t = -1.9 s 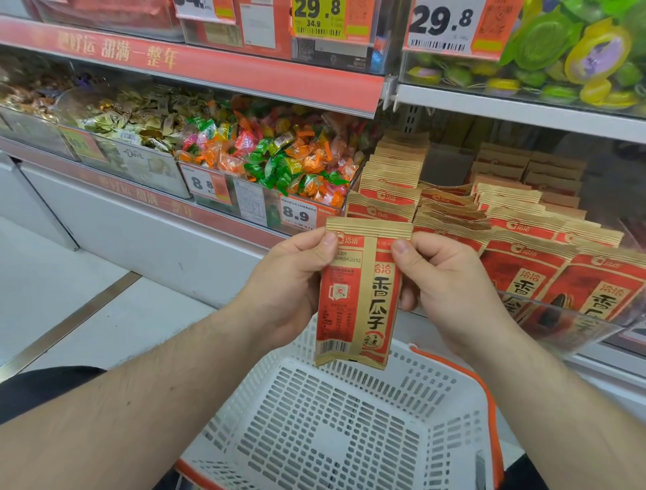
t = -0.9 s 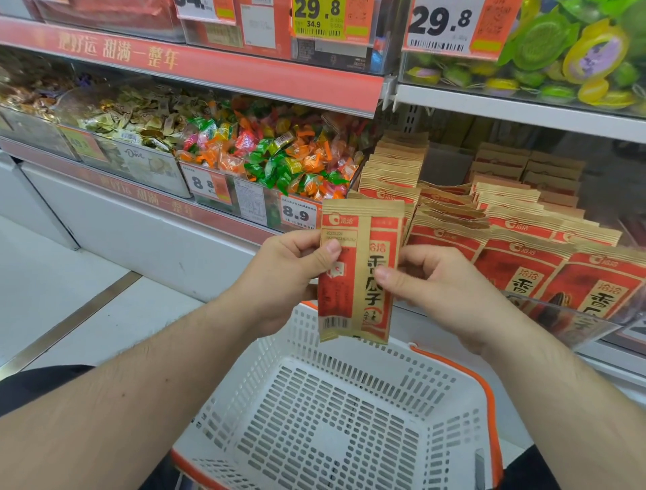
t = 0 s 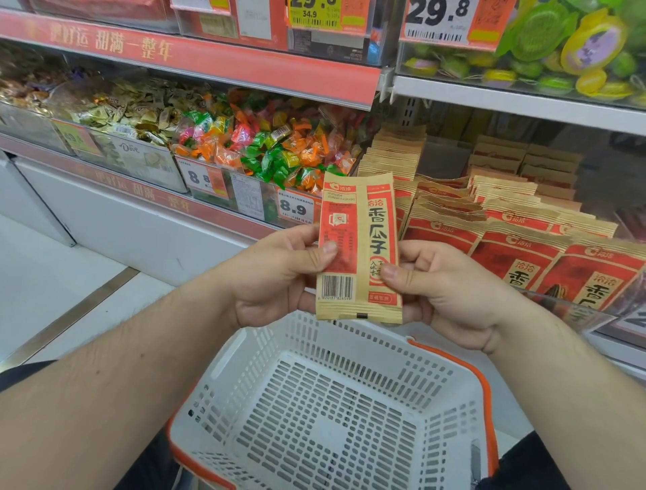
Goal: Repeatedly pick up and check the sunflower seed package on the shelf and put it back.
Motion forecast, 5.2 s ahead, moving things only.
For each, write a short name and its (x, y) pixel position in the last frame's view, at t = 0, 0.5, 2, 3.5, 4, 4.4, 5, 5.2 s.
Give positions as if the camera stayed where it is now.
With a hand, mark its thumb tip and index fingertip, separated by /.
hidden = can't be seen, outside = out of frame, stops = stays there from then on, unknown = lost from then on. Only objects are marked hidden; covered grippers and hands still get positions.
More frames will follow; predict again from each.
red and tan sunflower seed packet: (358, 249) (347, 245) (337, 274) (342, 283) (359, 325) (486, 214) (521, 126) (477, 136)
left hand: (338, 250)/(360, 244) (360, 259)/(351, 228) (344, 250)/(348, 241) (323, 227)/(350, 234) (358, 261)/(375, 275) (396, 181)/(413, 184) (442, 175)/(450, 175) (442, 179)/(440, 182)
right hand: (381, 276)/(358, 264) (353, 290)/(351, 259) (351, 283)/(377, 306) (353, 288)/(348, 283) (385, 298)/(380, 308) (519, 242)/(516, 226) (553, 144)/(539, 151) (511, 146)/(498, 131)

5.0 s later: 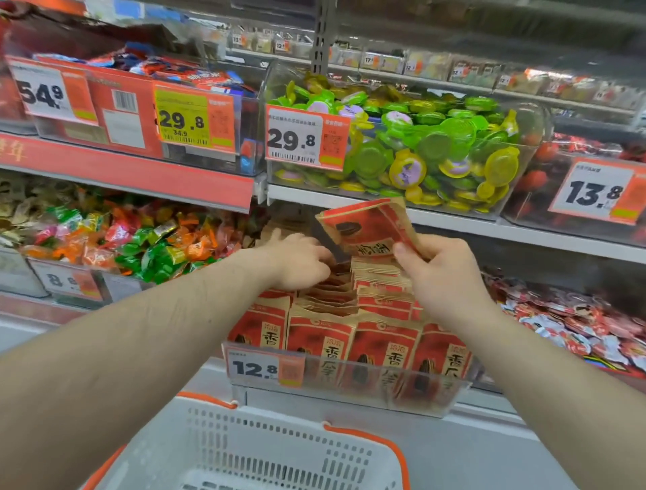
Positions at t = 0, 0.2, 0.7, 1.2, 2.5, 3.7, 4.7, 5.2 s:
red and tan sunflower seed packet: (369, 230) (342, 231) (325, 249) (328, 246) hidden (317, 260) stops
red and tan sunflower seed packet: hidden hidden hidden hidden (333, 246) (253, 433) (243, 416) (242, 400)
left hand: (323, 265)/(333, 261) (325, 268)/(327, 267) (328, 283)/(314, 274) (318, 281)/(307, 280) (314, 229)/(327, 221) (224, 385)/(232, 399) (217, 375)/(235, 365) (221, 376)/(239, 370)
right hand: (395, 244)/(384, 253) (370, 242)/(359, 229) (339, 245)/(340, 242) (346, 241)/(348, 240) (352, 219)/(346, 222) (285, 361)/(279, 390) (268, 380)/(258, 403) (268, 384)/(254, 402)

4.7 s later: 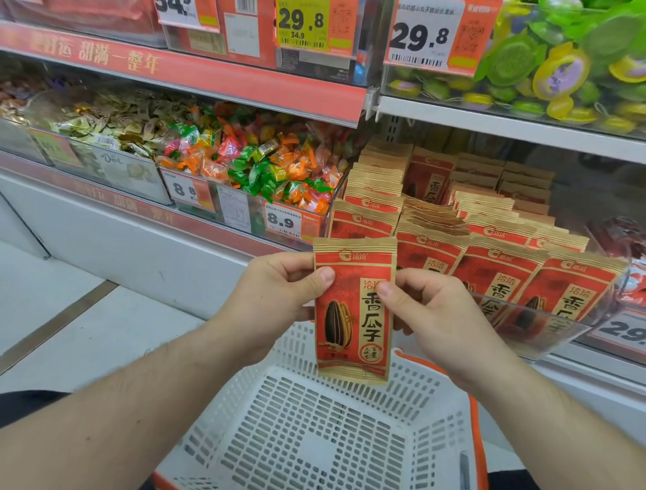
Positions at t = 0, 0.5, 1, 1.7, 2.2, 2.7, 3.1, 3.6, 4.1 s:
red and tan sunflower seed packet: (353, 309) (351, 296) (349, 281) (350, 264) (326, 302) (340, 344) (350, 368) (330, 310) (326, 314)
left hand: (330, 272)/(346, 265) (333, 273)/(347, 272) (333, 273)/(346, 263) (339, 287)/(346, 264) (348, 318)/(344, 287) (365, 339)/(358, 280) (361, 336)/(376, 310) (331, 277)/(330, 273) (329, 288)/(335, 275)
right hand: (378, 282)/(368, 300) (376, 286)/(363, 299) (373, 323)/(358, 306) (367, 352)/(362, 287) (339, 328)/(333, 312) (357, 308)/(362, 334) (357, 305)/(361, 333) (343, 348)/(366, 371) (338, 349)/(361, 374)

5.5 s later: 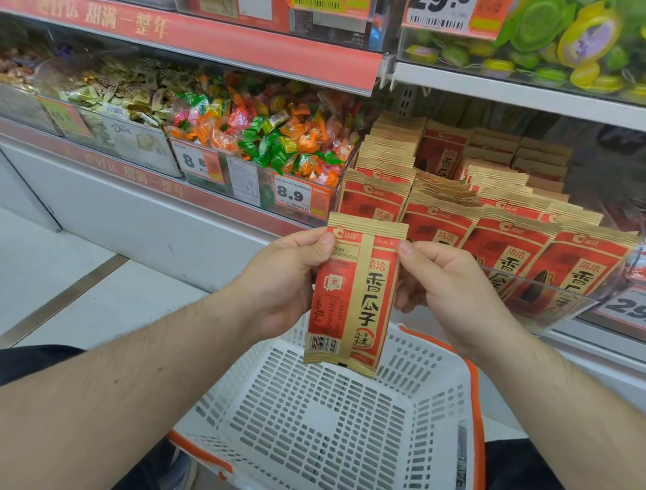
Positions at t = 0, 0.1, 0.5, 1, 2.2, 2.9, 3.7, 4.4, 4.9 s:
red and tan sunflower seed packet: (353, 294) (352, 285) (358, 276) (358, 252) (365, 336) (343, 278) (352, 293) (369, 284) (362, 282)
left hand: (332, 239)/(358, 241) (328, 230)/(355, 231) (339, 241)/(360, 239) (337, 239)/(358, 238) (379, 304)/(389, 318) (347, 248)/(354, 265) (346, 266)/(381, 262) (340, 280)/(365, 264) (343, 272)/(358, 271)
right hand: (397, 246)/(377, 271) (381, 259)/(368, 281) (376, 272)/(363, 278) (378, 309)/(362, 289) (375, 274)/(374, 301) (359, 348)/(398, 355) (371, 308)/(372, 276) (373, 307)/(380, 284) (373, 279)/(366, 286)

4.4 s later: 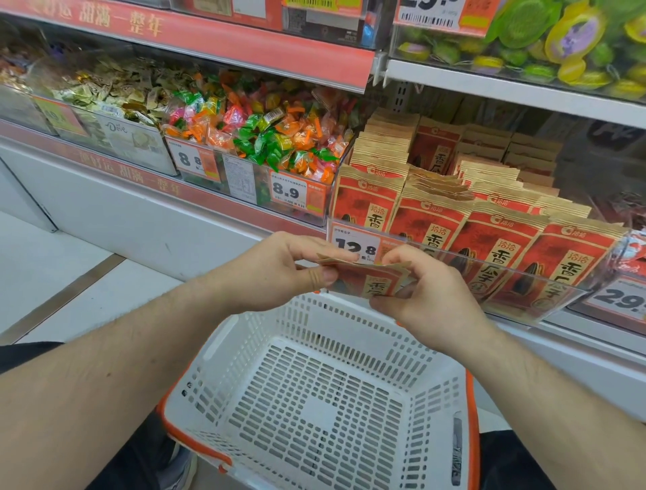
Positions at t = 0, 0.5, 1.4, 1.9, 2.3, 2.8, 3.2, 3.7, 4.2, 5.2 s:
red and tan sunflower seed packet: (363, 277) (356, 275) (367, 283) (507, 165) (517, 105) (459, 127) (446, 149) (437, 152) (435, 151) hidden
left hand: (336, 274)/(359, 258) (338, 266)/(353, 265) (347, 298)/(360, 267) (431, 157)/(407, 116) (454, 212)/(436, 161) (462, 199)/(423, 185) (470, 185)/(418, 187) (454, 170)/(417, 181) (464, 178)/(407, 185) (408, 97)/(439, 106)
right hand: (368, 300)/(374, 277) (367, 271)/(361, 279) (366, 289)/(365, 271) (506, 187)/(498, 181) (522, 125)/(515, 127) (474, 130)/(477, 151) (460, 147)/(444, 146) (453, 138)/(450, 142) (463, 133)/(458, 131) (465, 142)/(446, 133)

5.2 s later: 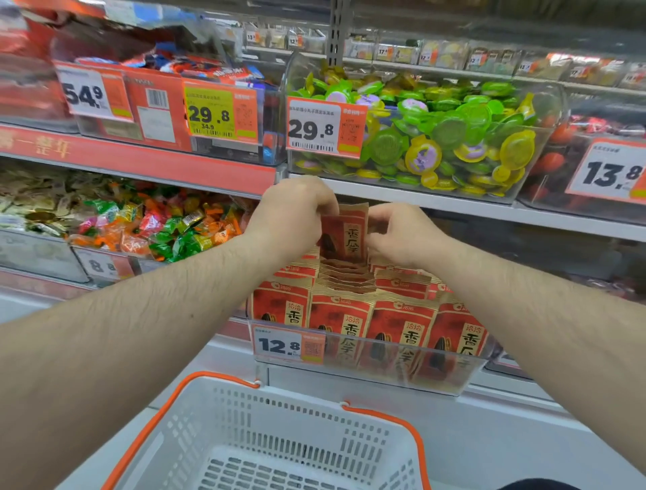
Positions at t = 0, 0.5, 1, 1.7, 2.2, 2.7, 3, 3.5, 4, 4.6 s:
red and tan sunflower seed packet: (344, 234) (320, 191) (284, 349) (253, 384) (239, 394) (237, 389) (241, 388) (239, 385) (235, 370) (225, 365)
left hand: (306, 206)/(333, 212) (290, 124)/(270, 104) (273, 299)/(285, 297) (243, 371)/(259, 355) (230, 373)/(241, 368) (216, 354)/(233, 359) (223, 373)/(237, 383) (237, 408)/(246, 389) (233, 395)/(241, 371) (224, 383)/(236, 357)
right hand: (363, 238)/(346, 230) (342, 154)/(346, 180) (294, 303)/(286, 305) (277, 355)/(263, 371) (263, 355)/(252, 380) (256, 366)/(258, 395) (259, 363)/(260, 395) (256, 377)/(258, 397) (254, 366)/(263, 386) (251, 383)/(259, 372)

